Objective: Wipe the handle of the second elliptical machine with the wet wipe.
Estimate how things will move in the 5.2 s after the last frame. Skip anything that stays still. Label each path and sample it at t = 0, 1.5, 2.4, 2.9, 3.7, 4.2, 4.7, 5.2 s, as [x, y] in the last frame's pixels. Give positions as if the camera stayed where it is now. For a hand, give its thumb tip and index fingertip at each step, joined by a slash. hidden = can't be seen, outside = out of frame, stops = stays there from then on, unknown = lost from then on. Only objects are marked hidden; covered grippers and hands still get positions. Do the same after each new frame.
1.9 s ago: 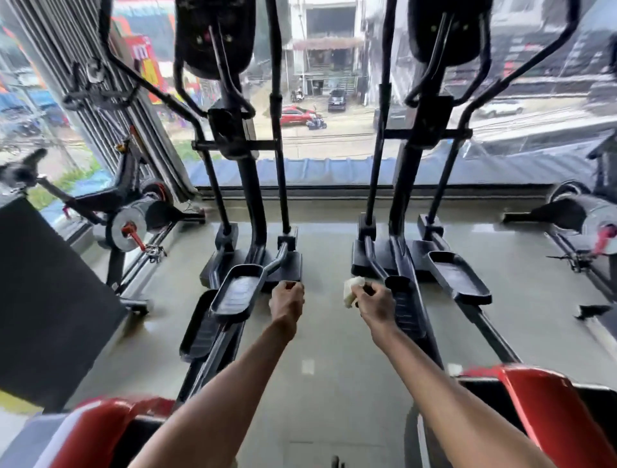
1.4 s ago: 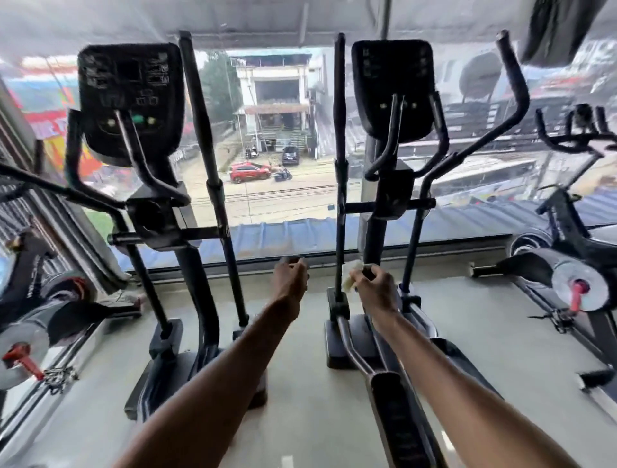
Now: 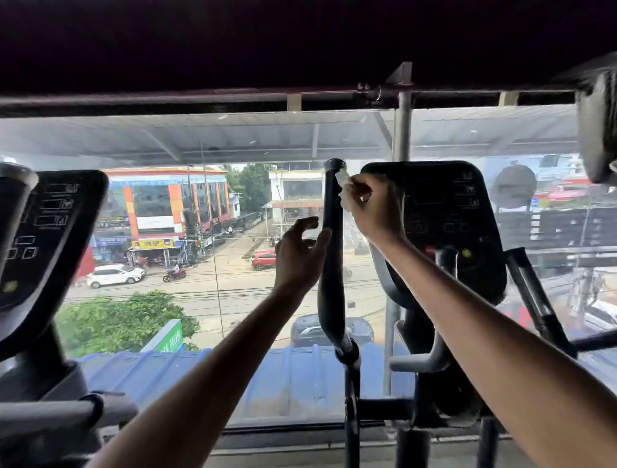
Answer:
white wet wipe: [344, 183] [331, 177] [331, 172] [329, 170] [320, 229] [324, 224] [329, 222] [317, 248]
left hand: [328, 230]/[321, 220] [326, 259]/[327, 242] [328, 266]/[333, 250] [328, 274]/[329, 254] [325, 295]/[323, 276] [326, 295]/[324, 277] [325, 300]/[324, 286] [323, 310]/[323, 298]
right hand: [348, 184]/[349, 188] [341, 180]/[328, 177] [340, 180]/[328, 178] [338, 181]/[327, 178] [339, 222]/[324, 225] [336, 232]/[321, 230] [341, 232]/[324, 230] [325, 249]/[315, 253]

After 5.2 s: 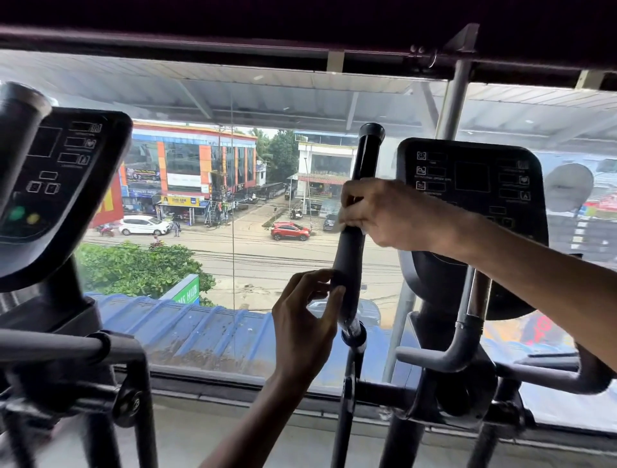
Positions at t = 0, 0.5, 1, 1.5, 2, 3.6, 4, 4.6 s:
white wet wipe: [340, 221] [334, 228] [341, 252] [332, 257] [339, 273] hidden [352, 336] [357, 340]
left hand: [337, 290]/[339, 277] [332, 297]/[334, 289] [330, 299]/[331, 294] [312, 286]/[333, 296] [300, 269]/[331, 293] unknown
right hand: [349, 223]/[338, 227] [341, 235]/[339, 241] [357, 255]/[342, 250] [346, 270]/[336, 274] [350, 278]/[346, 272] unknown

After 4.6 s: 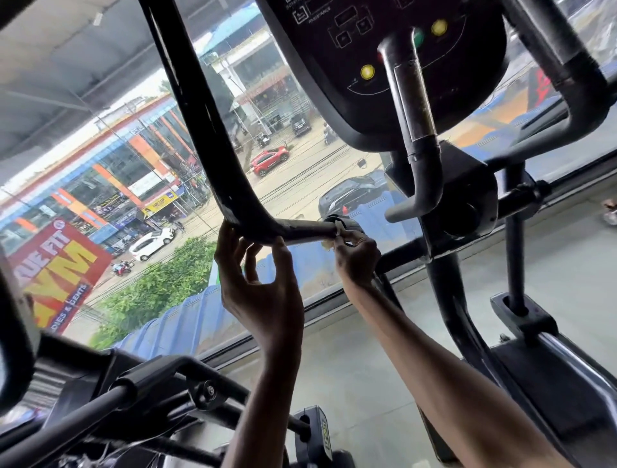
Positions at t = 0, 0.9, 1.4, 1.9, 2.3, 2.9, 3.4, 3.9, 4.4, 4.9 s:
white wet wipe: [333, 237] [315, 220] [309, 221] [329, 220] [288, 218] [268, 218] [330, 224] [285, 228] [260, 207] [230, 148]
left hand: [273, 241]/[231, 221] [282, 237]/[236, 222] [282, 237]/[233, 222] [284, 237]/[235, 219] [270, 235]/[218, 213] [263, 237]/[227, 214] [266, 236]/[229, 211] [256, 238]/[230, 210] [237, 238]/[216, 214] [226, 208]/[204, 176]
right hand: [338, 227]/[334, 231] [331, 240]/[320, 217] [327, 248]/[316, 220] [343, 236]/[330, 217] [307, 236]/[293, 212] [305, 241]/[290, 212] [345, 238]/[335, 219] [287, 223]/[269, 210] [264, 203]/[259, 191] [232, 152]/[229, 136]

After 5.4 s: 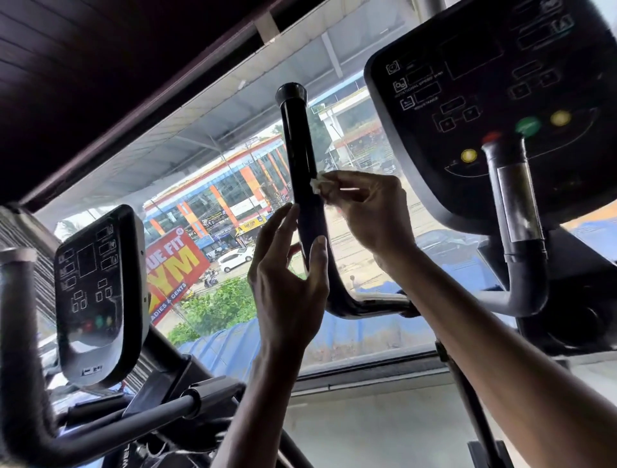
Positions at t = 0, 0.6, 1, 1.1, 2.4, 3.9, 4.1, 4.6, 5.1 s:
white wet wipe: [317, 185] [312, 158] [310, 96] [303, 97] [357, 291] [406, 292] [378, 292] [390, 294] [400, 338]
left hand: [317, 241]/[296, 205] [310, 197]/[297, 172] [312, 194]/[299, 172] [311, 195]/[298, 172] [342, 307]/[305, 272] [349, 310]/[302, 278] [349, 311]/[302, 278] [341, 320]/[301, 286] [377, 343]/[376, 335]
right hand: [318, 188]/[318, 177] [312, 162]/[311, 153] [302, 95]/[306, 94] [299, 100]/[304, 99] [379, 303]/[365, 288] [410, 305]/[398, 291] [395, 297]/[378, 288] [406, 303]/[392, 288] [408, 351]/[398, 335]

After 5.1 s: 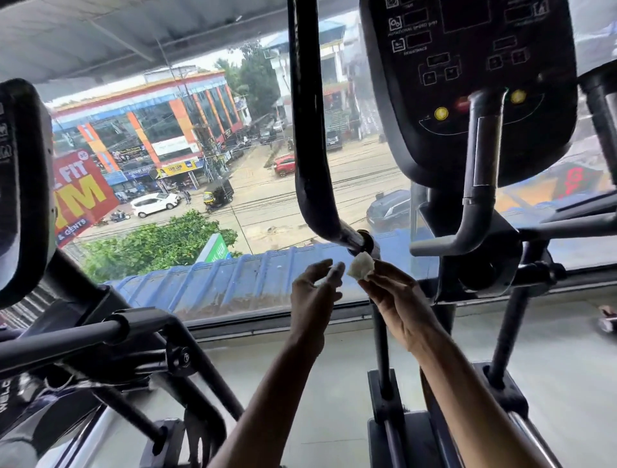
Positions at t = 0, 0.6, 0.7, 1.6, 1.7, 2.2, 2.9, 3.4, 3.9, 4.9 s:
white wet wipe: [361, 266] [313, 270] [313, 273] [318, 283] [324, 274] [321, 239] [340, 233] [340, 235] [342, 233] [336, 230]
left hand: [341, 268]/[339, 263] [307, 271]/[309, 272] [305, 270]/[308, 271] [309, 268]/[314, 267] [314, 265]/[320, 269] [316, 240]/[324, 241] [336, 254]/[335, 232] [337, 257]/[333, 235] [331, 255]/[337, 228] [328, 256]/[326, 231]
right hand: [366, 278]/[360, 264] [316, 277]/[321, 270] [317, 279]/[321, 270] [323, 277]/[320, 274] [325, 272]/[323, 267] [357, 260]/[363, 248] [319, 238]/[334, 234] [319, 233]/[338, 229] [318, 234]/[336, 228] [314, 232]/[342, 222]

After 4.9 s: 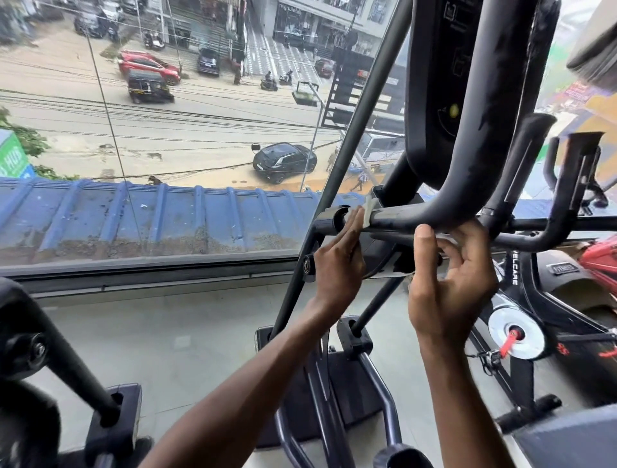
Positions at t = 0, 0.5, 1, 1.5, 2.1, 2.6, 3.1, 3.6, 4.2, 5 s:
white wet wipe: [367, 210] [391, 212] [408, 202] [444, 208] [446, 205] [446, 160] [434, 194] [469, 104] [454, 130] [478, 1]
left hand: [345, 237]/[354, 208] [373, 245]/[383, 211] [378, 231]/[396, 202] [403, 244]/[419, 206] [381, 248]/[397, 233] [417, 242]/[416, 203] [422, 235]/[413, 205] [460, 205]/[447, 176] [459, 196]/[458, 175] [491, 138]/[486, 94]
right hand: [430, 227]/[441, 218] [468, 221]/[474, 207] [472, 227]/[475, 207] [476, 234]/[486, 202] [497, 203]/[482, 190] [482, 171]/[463, 166] [488, 185]/[454, 184] [493, 108]/[483, 102] [473, 132]/[457, 130] [498, 5]/outside

